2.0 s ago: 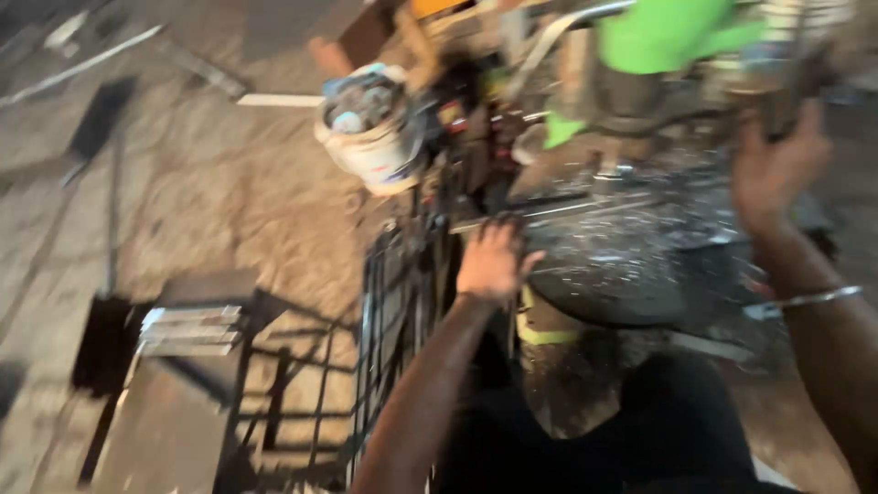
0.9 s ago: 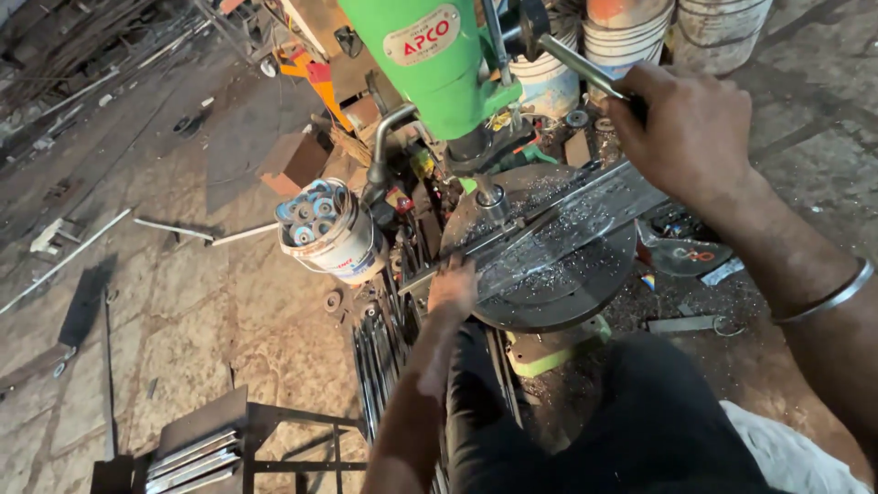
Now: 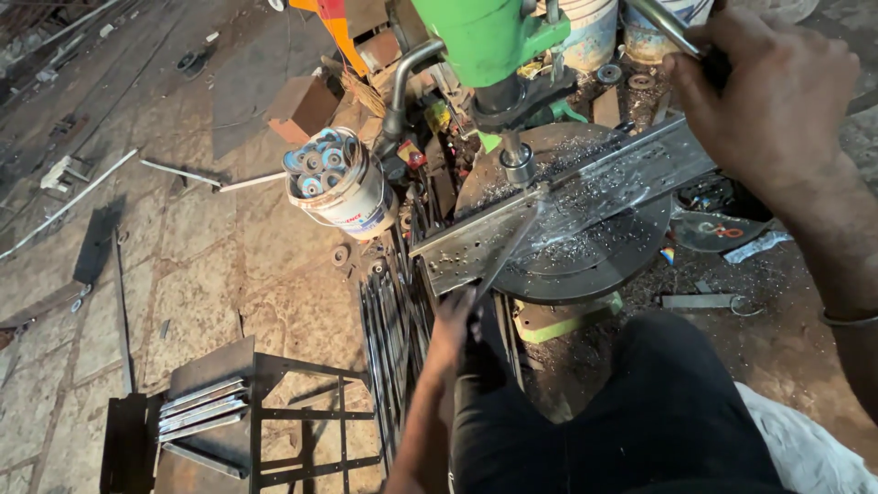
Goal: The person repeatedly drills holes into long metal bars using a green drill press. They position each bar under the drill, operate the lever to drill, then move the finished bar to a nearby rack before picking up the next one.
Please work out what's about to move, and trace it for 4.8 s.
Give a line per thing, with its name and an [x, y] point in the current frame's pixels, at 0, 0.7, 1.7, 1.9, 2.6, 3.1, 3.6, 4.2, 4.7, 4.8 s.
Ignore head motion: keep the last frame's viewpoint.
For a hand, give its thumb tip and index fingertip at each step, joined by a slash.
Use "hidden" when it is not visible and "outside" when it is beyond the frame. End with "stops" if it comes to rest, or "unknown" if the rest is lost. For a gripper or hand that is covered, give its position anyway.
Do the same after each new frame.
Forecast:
drill press feed lever: [675, 30] [669, 45] [638, 71] [630, 76] [637, 79] [631, 92] [641, 85] [594, 46] [598, 37] [599, 39]
short metal bar: [505, 257] [460, 260] [479, 245] [479, 241] [481, 243] [481, 242] [486, 238] [480, 228] stops
left hand: [473, 294]/[480, 301] [513, 242]/[525, 246] [478, 256]/[474, 246] [478, 256]/[477, 245] [480, 255]/[476, 243] [479, 259]/[476, 248] [466, 274]/[463, 251] [464, 267]/[457, 248] [462, 262]/[452, 240] [462, 263]/[452, 242]
right hand: [684, 64]/[712, 57] [687, 97]/[695, 91] [652, 111]/[681, 106] [647, 118]/[671, 104] [642, 134]/[680, 124] [628, 142]/[663, 141] [632, 131]/[671, 138] [574, 71]/[585, 76] [570, 43]/[590, 32] [570, 42]/[593, 38]

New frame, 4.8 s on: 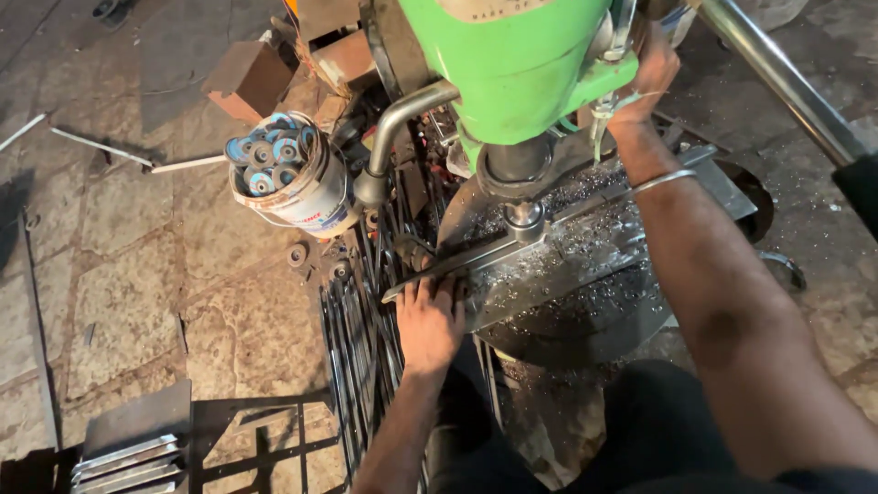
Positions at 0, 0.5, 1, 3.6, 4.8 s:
drill press feed lever: [642, 30] [655, 31] [829, 85] hidden outside
short metal bar: [480, 261] [485, 260] [490, 281] outside outside
short metal bar: outside outside outside outside [521, 311]
left hand: [459, 302]/[447, 275] [462, 296]/[448, 270] [467, 302]/[444, 282] outside [481, 338]/[482, 313]
right hand: [606, 31]/[632, 27] [630, 79]/[648, 55] [863, 152]/outside outside outside

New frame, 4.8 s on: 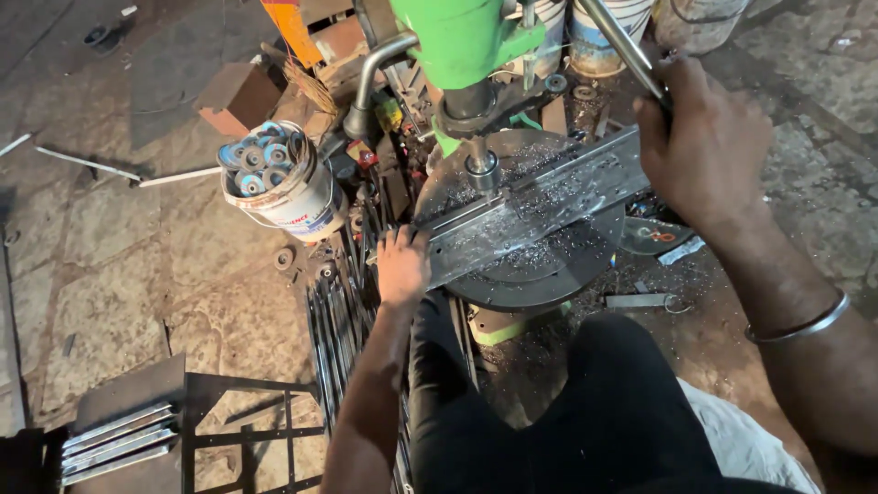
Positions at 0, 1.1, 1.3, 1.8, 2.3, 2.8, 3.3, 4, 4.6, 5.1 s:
drill press feed lever: [631, 58] [626, 68] [624, 76] [628, 76] [587, 43] [592, 24] [585, 29] [641, 31] [630, 43] [638, 38]
short metal bar: [453, 224] [452, 221] [452, 223] [454, 223] [459, 217] [457, 201] [461, 204] [450, 216] [485, 209] [480, 211]
left hand: [424, 251]/[425, 231] [431, 250]/[430, 228] [432, 246]/[430, 228] [430, 254]/[429, 243] [441, 254]/[433, 231] [441, 245]/[431, 225] [444, 245]/[434, 226] [422, 254]/[403, 238] [453, 232]/[437, 222] [457, 235]/[443, 226]
right hand: [648, 104]/[667, 87] [633, 118]/[652, 105] [630, 121]/[642, 114] [626, 117]/[639, 115] [569, 74]/[578, 72] [561, 27]/[579, 13] [567, 45]/[580, 42] [644, 76]/[669, 57] [638, 87]/[657, 58] [654, 98]/[685, 65]

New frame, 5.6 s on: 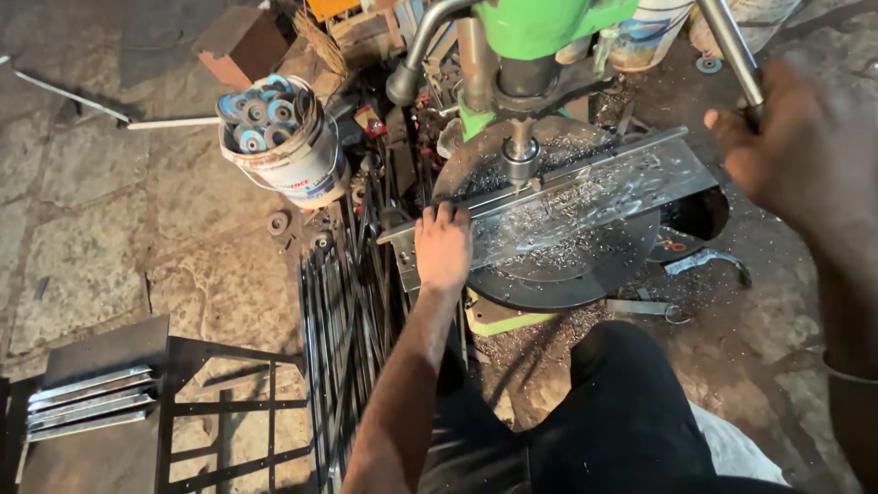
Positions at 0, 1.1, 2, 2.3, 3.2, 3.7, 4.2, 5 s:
drill press feed lever: [734, 58] [674, 64] [639, 17] outside [753, 9] [753, 21] [762, 53] [781, 47]
short metal bar: [502, 204] [504, 198] [515, 196] [513, 192] [509, 192] [499, 207] [467, 289] [469, 246]
left hand: [471, 225]/[460, 210] [466, 223]/[461, 217] [461, 228]/[460, 217] [458, 229]/[458, 213] [456, 215]/[456, 201] [456, 229]/[450, 212] [445, 344]/[435, 335] [503, 252]/[499, 252]
right hand: [712, 122]/[757, 115] [658, 102]/[673, 106] [610, 8]/[629, 1] [605, 10]/outside [757, 67]/[791, 39] [759, 79]/[794, 49] [768, 112]/[801, 81] [799, 106]/[816, 85]

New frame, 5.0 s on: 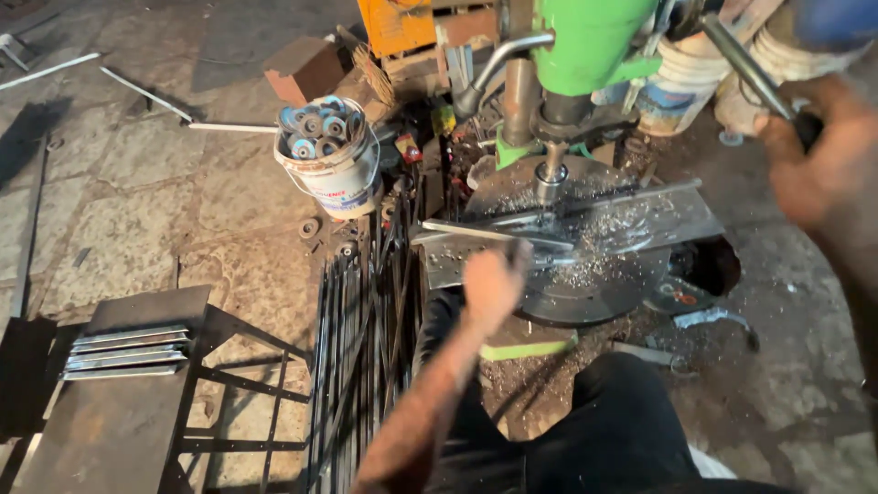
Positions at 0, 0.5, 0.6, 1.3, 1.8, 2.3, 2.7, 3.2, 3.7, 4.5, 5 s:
drill press feed lever: [755, 78] [755, 74] [754, 81] [770, 89] [756, 95] [772, 95] [738, 93] [739, 104] [731, 104] [711, 114] [705, 105]
short metal bar: [494, 236] [505, 233] [504, 234] [510, 234] [505, 231] [508, 226] [510, 228] [508, 227] [509, 228] [505, 226] [513, 222]
left hand: [523, 243]/[519, 245] [486, 249]/[480, 234] [482, 252]/[477, 237] [485, 258]/[484, 239] [481, 248]/[481, 239] [483, 244]/[481, 231] [484, 249]/[482, 231] [481, 251]/[482, 234] [483, 247]/[485, 234] [481, 243]/[480, 233] [472, 240]/[475, 233]
right hand: [768, 122]/[781, 108] [761, 118]/[779, 105] [761, 122]/[782, 109] [774, 131]/[793, 118] [767, 130]/[788, 120] [768, 130]/[793, 118] [740, 148]/[774, 132] [724, 163]/[756, 149] [721, 159]/[751, 154] [698, 162]/[720, 165] [687, 144]/[705, 146]

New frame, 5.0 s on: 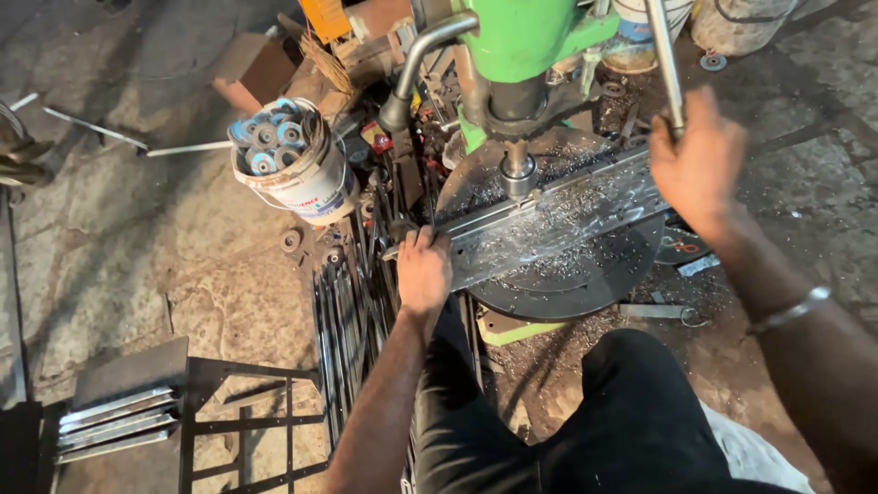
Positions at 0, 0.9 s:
drill press feed lever: [667, 71] [644, 30]
right hand: [653, 116]/[673, 116] [619, 26]/[632, 10]

